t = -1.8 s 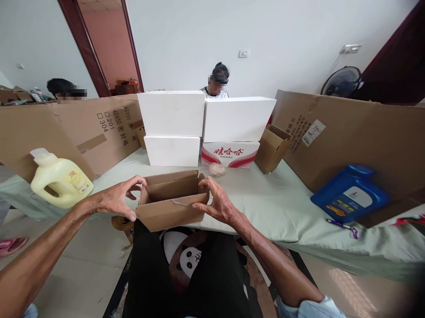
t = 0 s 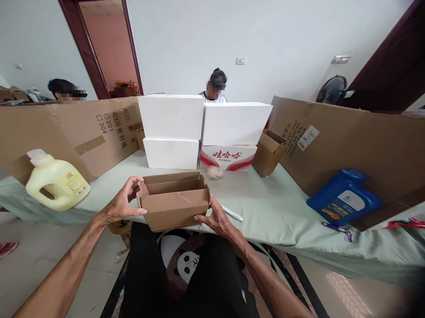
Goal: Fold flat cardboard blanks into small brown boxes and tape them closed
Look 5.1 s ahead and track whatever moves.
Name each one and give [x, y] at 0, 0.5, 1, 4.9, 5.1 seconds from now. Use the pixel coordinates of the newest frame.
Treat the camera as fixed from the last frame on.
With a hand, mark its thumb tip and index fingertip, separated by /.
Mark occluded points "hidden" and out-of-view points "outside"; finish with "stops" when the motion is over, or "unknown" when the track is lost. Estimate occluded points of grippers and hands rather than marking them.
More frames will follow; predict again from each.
small brown cardboard box: [174, 203] [176, 203] [177, 204] [280, 152] [280, 152]
right hand: [194, 215]/[199, 192] [198, 214]/[201, 197] [198, 205]/[202, 187] [265, 181]/[270, 180] [261, 185]/[258, 188]

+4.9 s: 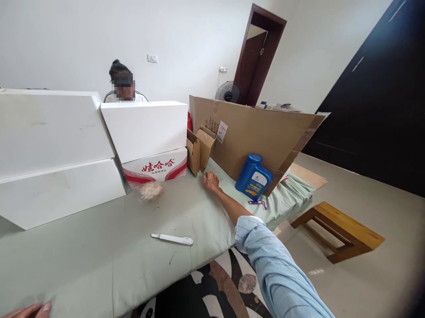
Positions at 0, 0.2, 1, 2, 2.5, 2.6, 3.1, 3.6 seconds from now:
right hand: [200, 177]/[204, 174] [197, 183]/[196, 187] [166, 231]/[170, 232] [169, 225]/[169, 227] [177, 213]/[177, 214] stops

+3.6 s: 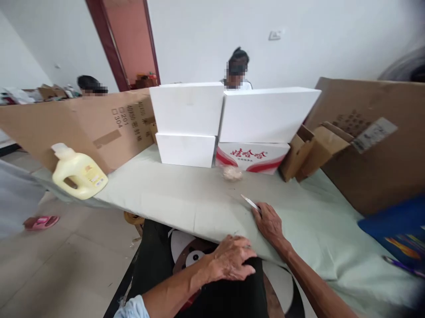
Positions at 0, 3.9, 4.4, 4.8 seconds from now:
right hand: [253, 207]/[252, 209] [209, 195]/[206, 197] stops

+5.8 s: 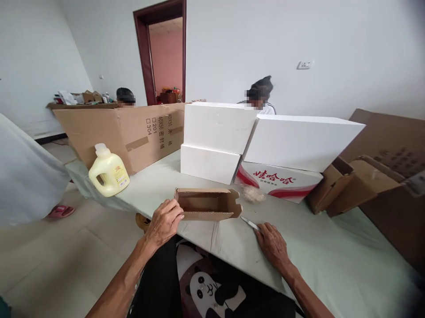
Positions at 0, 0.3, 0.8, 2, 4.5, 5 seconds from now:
small brown cardboard box: [207, 204] [206, 214] [202, 215] [203, 217] hidden [200, 223]
left hand: [181, 211]/[182, 217] [180, 220]/[183, 221] [175, 220]/[181, 209] [177, 218]/[183, 199] unknown
right hand: [255, 227]/[256, 231] [257, 230]/[255, 226] [228, 219]/[232, 203] [239, 220]/[237, 213] unknown

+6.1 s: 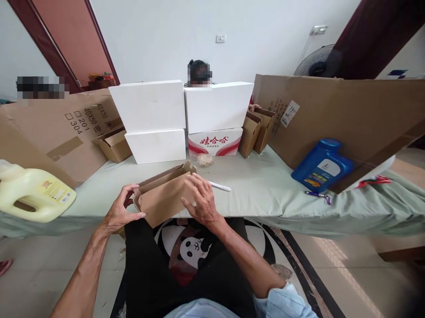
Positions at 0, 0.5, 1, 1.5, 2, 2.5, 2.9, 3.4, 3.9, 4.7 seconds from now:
small brown cardboard box: [165, 195] [166, 195] [167, 203] [177, 202] [172, 195] stops
white utility knife: [220, 186] [220, 186] [220, 186] [220, 186] [220, 186] [210, 184] [216, 175] [188, 199] [185, 198] [188, 196]
left hand: [145, 211]/[138, 188] [144, 212]/[138, 188] [138, 206]/[135, 186] [150, 195]/[151, 199] [155, 219]/[138, 186] [153, 218]/[140, 201] [154, 217]/[142, 205] [157, 216]/[148, 203] [159, 215]/[151, 205] [159, 214]/[155, 208]
right hand: [181, 196]/[181, 181] [192, 194]/[195, 181] [198, 205]/[193, 183] [194, 191]/[194, 172] [187, 176]/[187, 170] [215, 185]/[215, 183] [220, 179]/[218, 182] [197, 201]/[196, 202] [196, 201]/[194, 201] [199, 197]/[202, 200]

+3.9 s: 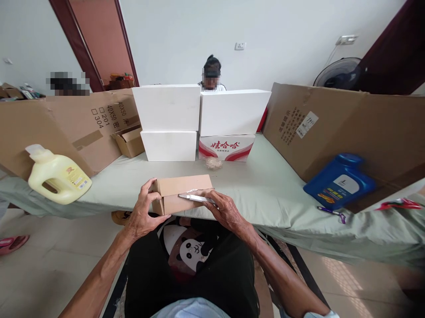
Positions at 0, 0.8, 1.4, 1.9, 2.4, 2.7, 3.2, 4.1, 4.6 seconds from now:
small brown cardboard box: [182, 194] [182, 195] [180, 193] [178, 193] [175, 193] [176, 194] [175, 195] [177, 199] [175, 205]
white utility knife: [195, 197] [197, 195] [232, 186] [238, 196] stops
left hand: [167, 210]/[161, 199] [168, 210]/[165, 203] [162, 211]/[158, 199] [160, 211]/[152, 182] [160, 198]/[154, 179] [176, 188]/[179, 182] [181, 185]/[184, 187] [168, 181]/[168, 186] [166, 183]/[166, 182]
right hand: [204, 201]/[201, 201] [207, 197]/[209, 201] [233, 189]/[235, 195] [220, 188]/[218, 185] [192, 184]/[188, 182] [191, 184]/[186, 183] [190, 183]/[187, 184] [188, 181]/[185, 165] [193, 194]/[191, 186]

